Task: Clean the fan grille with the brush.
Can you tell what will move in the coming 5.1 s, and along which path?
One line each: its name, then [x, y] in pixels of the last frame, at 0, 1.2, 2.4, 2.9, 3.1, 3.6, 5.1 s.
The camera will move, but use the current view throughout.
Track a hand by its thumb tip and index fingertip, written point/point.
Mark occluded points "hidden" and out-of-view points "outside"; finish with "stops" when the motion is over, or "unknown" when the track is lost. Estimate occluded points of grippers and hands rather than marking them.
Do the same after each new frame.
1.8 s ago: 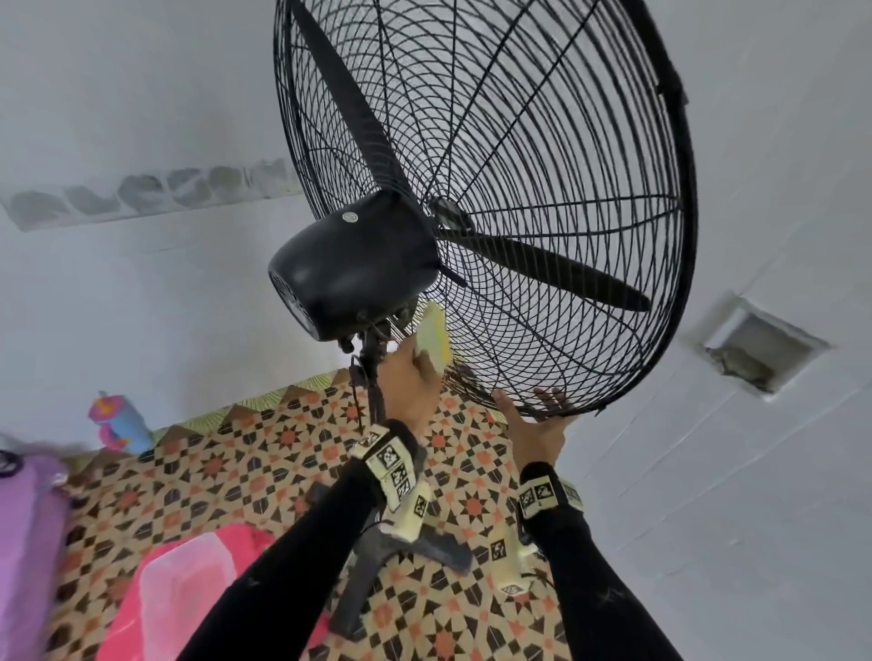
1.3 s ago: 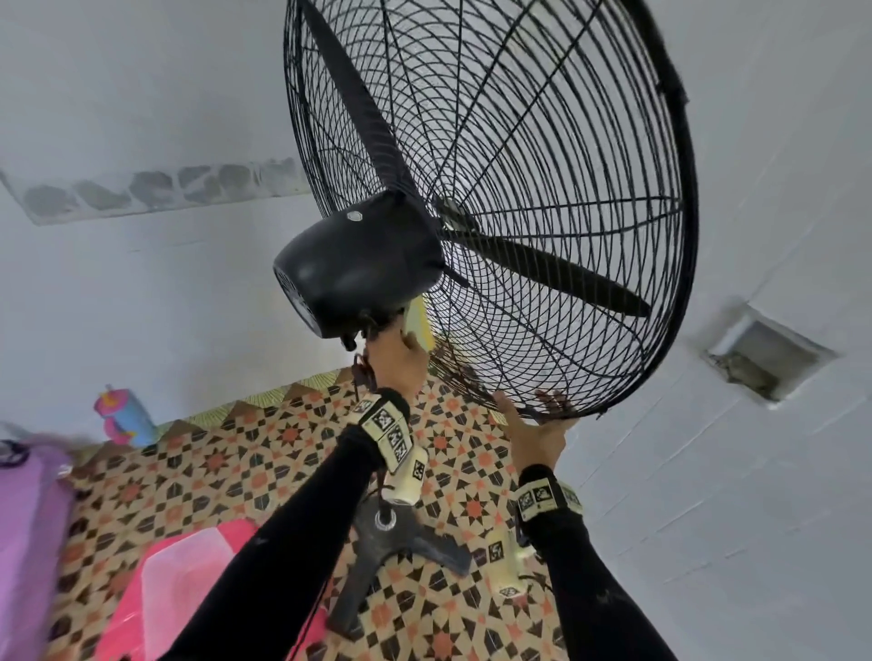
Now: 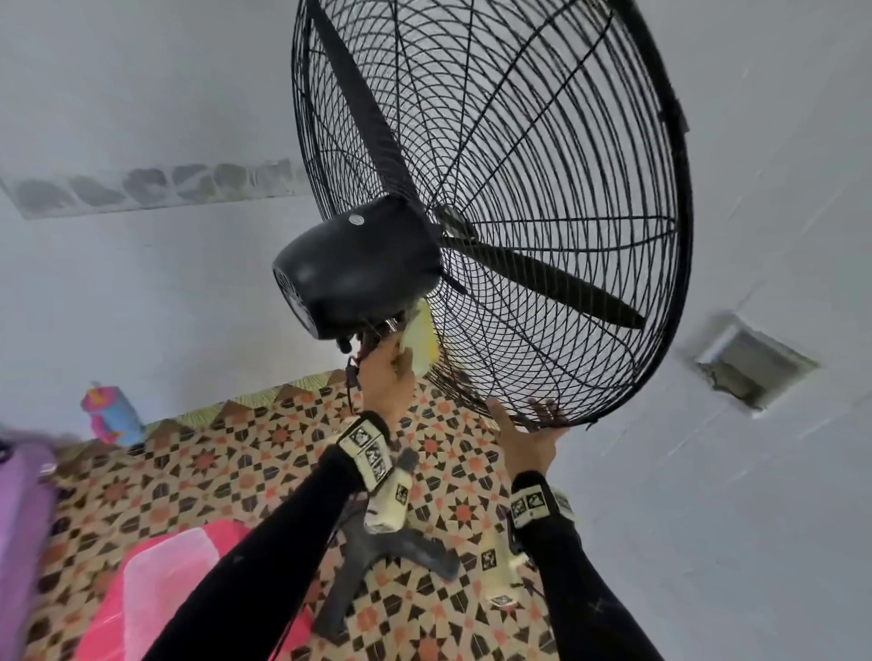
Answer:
green brush with yellow bristles: [420, 339] [428, 357] [446, 421] [464, 420] [461, 427] [432, 431] [443, 331]
left hand: [406, 348]/[406, 332] [414, 363]/[413, 345] [435, 433]/[429, 420] [469, 441]/[466, 440] [468, 448]/[460, 447] [450, 452]/[441, 448] [422, 343]/[433, 330]
right hand: [495, 398]/[567, 424] [488, 394]/[557, 406] [495, 403]/[549, 399] [543, 381]/[586, 372] [540, 390]/[593, 380] [538, 393]/[592, 387] [602, 244]/[675, 231]

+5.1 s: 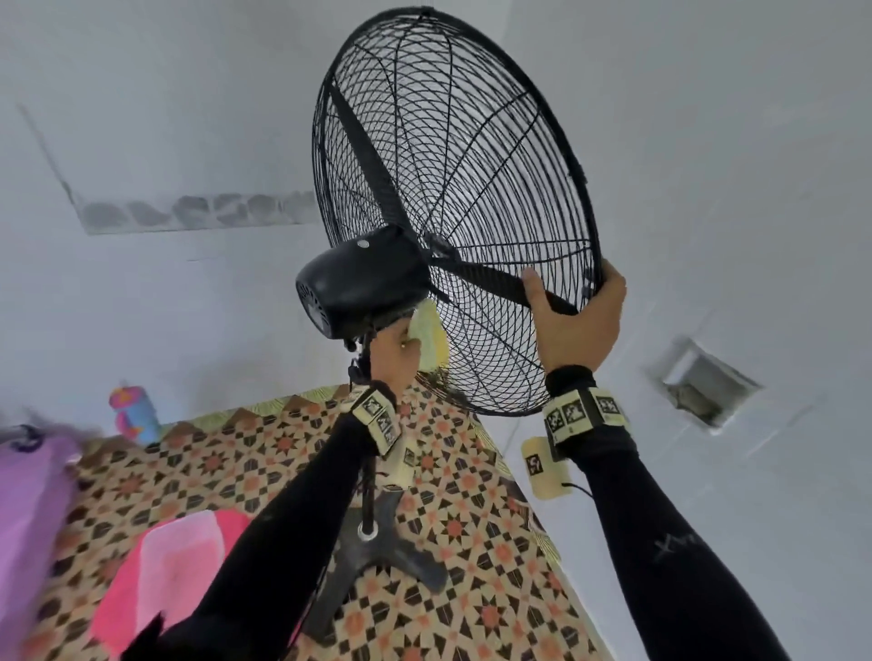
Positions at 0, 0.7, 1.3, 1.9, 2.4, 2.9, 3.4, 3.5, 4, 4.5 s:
green brush with yellow bristles: [428, 337] [434, 340] [429, 365] [408, 360] [440, 371] [431, 369] [431, 371] [407, 381] [435, 380] [461, 401]
left hand: [410, 345]/[420, 335] [419, 352]/[418, 333] [416, 372]/[414, 353] [396, 371]/[389, 355] [423, 380]/[418, 360] [418, 384]/[413, 365] [419, 388]/[415, 367] [406, 392]/[399, 374] [435, 399]/[425, 381] [449, 418]/[444, 396]
right hand: [535, 268]/[596, 261] [537, 274]/[601, 268] [527, 273]/[591, 264] [512, 292]/[586, 268] [520, 289]/[592, 267] [521, 293]/[593, 272] [517, 288]/[591, 269] [520, 293]/[592, 274] stops

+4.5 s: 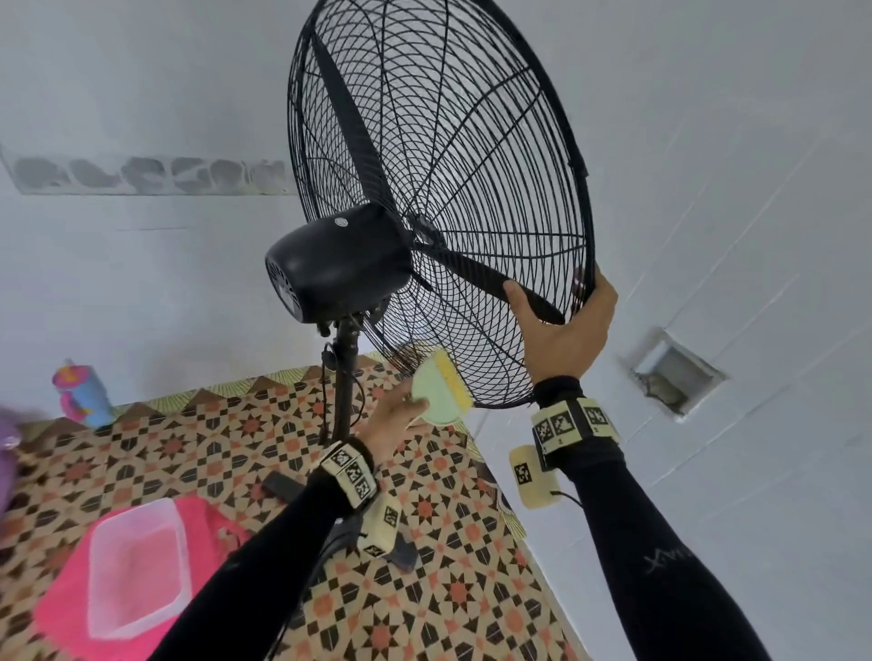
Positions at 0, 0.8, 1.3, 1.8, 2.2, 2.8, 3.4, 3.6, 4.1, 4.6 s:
green brush with yellow bristles: [440, 388] [437, 409] [452, 419] [440, 418] [435, 413] [454, 423] [452, 424] [437, 393] [408, 318] [427, 366]
left hand: [428, 406]/[423, 383] [430, 426]/[422, 402] [452, 443]/[449, 423] [465, 441]/[452, 432] [440, 429]/[439, 428] [462, 446]/[453, 435] [449, 444]/[439, 424] [424, 404]/[415, 376] [403, 325]/[382, 307] [414, 355]/[403, 329]

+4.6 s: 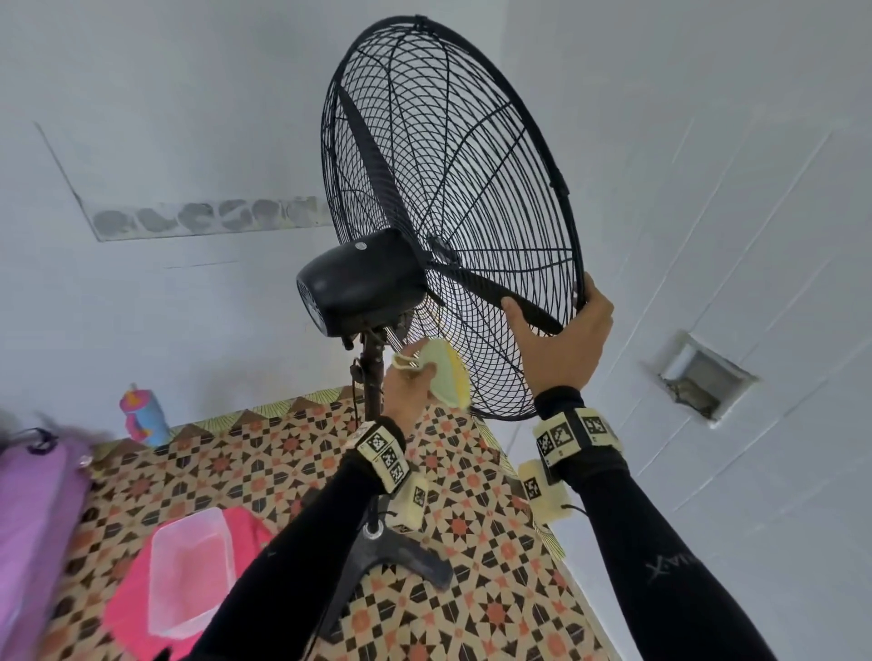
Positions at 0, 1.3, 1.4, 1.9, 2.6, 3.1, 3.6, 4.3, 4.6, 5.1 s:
green brush with yellow bristles: [444, 373] [464, 419] [463, 420] [472, 399] [452, 452] [457, 455] [442, 442] [456, 462] [435, 444] [420, 382]
black pedestal fan: [428, 262] [432, 269] [436, 270] [451, 275] [433, 278] stops
left hand: [432, 363]/[421, 340] [454, 419]/[447, 397] [450, 404]/[455, 388] [454, 414]/[455, 399] [438, 472]/[420, 438] [463, 478]/[437, 452] [447, 465]/[431, 434] [454, 479]/[440, 450] [445, 466]/[430, 441] [415, 399]/[398, 380]
right hand: [512, 298]/[582, 281] [509, 304]/[577, 279] [516, 303]/[577, 274] [527, 335]/[572, 320] [490, 357]/[539, 334] [487, 354]/[539, 335] [488, 355]/[541, 337] [490, 353]/[540, 337] stops

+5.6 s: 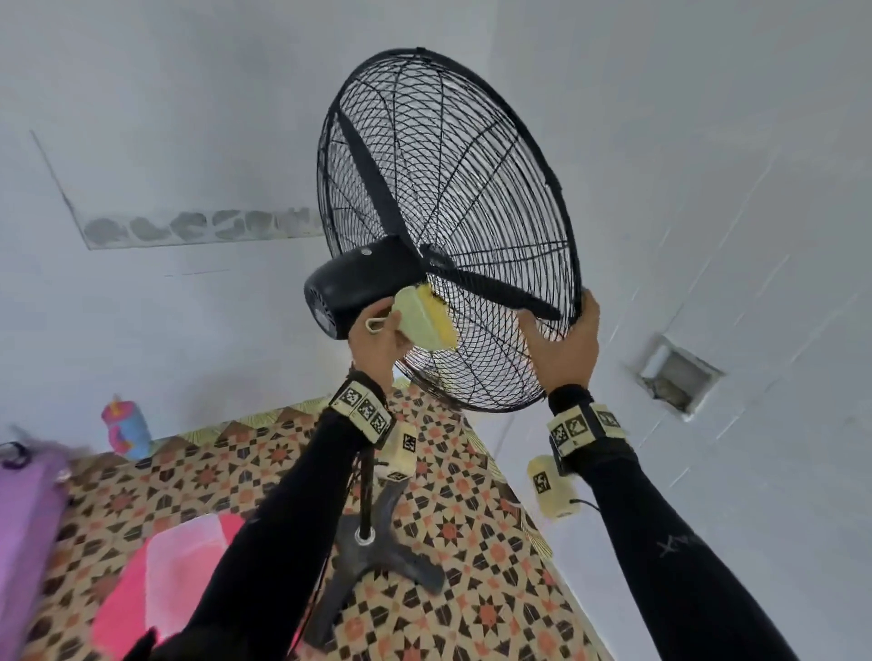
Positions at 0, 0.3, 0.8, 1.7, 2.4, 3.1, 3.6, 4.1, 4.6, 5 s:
green brush with yellow bristles: [424, 318] [432, 342] [434, 322] [430, 323] [435, 345] [458, 374] [445, 355] [447, 337] [453, 373] [450, 374]
left hand: [398, 315]/[397, 307] [411, 321]/[425, 321] [407, 315]/[410, 315] [419, 333]/[412, 329] [427, 350]/[420, 345] [450, 376]/[446, 372] [433, 358]/[429, 355] [433, 347]/[423, 345] [442, 379]/[437, 376] [444, 379]/[437, 374]
right hand: [523, 310]/[580, 288] [519, 303]/[579, 289] [514, 305]/[577, 291] [508, 314]/[574, 298] [505, 319]/[572, 303] [521, 290]/[571, 264] [516, 294]/[567, 267] stops

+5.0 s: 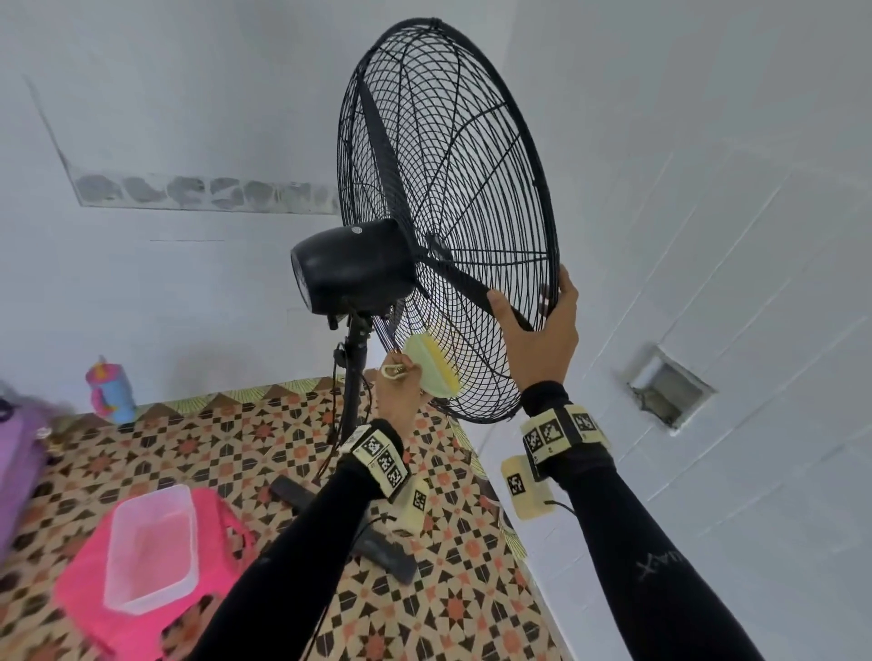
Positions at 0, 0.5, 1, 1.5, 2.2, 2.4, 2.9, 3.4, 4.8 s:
green brush with yellow bristles: [431, 365] [434, 349] [445, 374] [443, 372] [446, 412] [455, 390] [457, 412] [512, 418] [534, 369]
black pedestal fan: [420, 253] [418, 253] [422, 254] [421, 255] [425, 263] [425, 262] [429, 262] [428, 254] [419, 234]
left hand: [424, 370]/[416, 365] [422, 359]/[413, 360] [432, 384]/[424, 383] [432, 389]/[423, 389] [440, 424]/[434, 426] [446, 408]/[438, 411] [453, 429]/[446, 415] [484, 364]/[556, 349] [518, 307]/[567, 300]
right hand: [497, 291]/[561, 271] [495, 291]/[561, 270] [492, 294]/[558, 275] [490, 292]/[554, 274] [517, 339]/[523, 329] [524, 331]/[526, 325] [523, 351]/[541, 336] [520, 427]/[536, 413] [542, 374]/[565, 370]

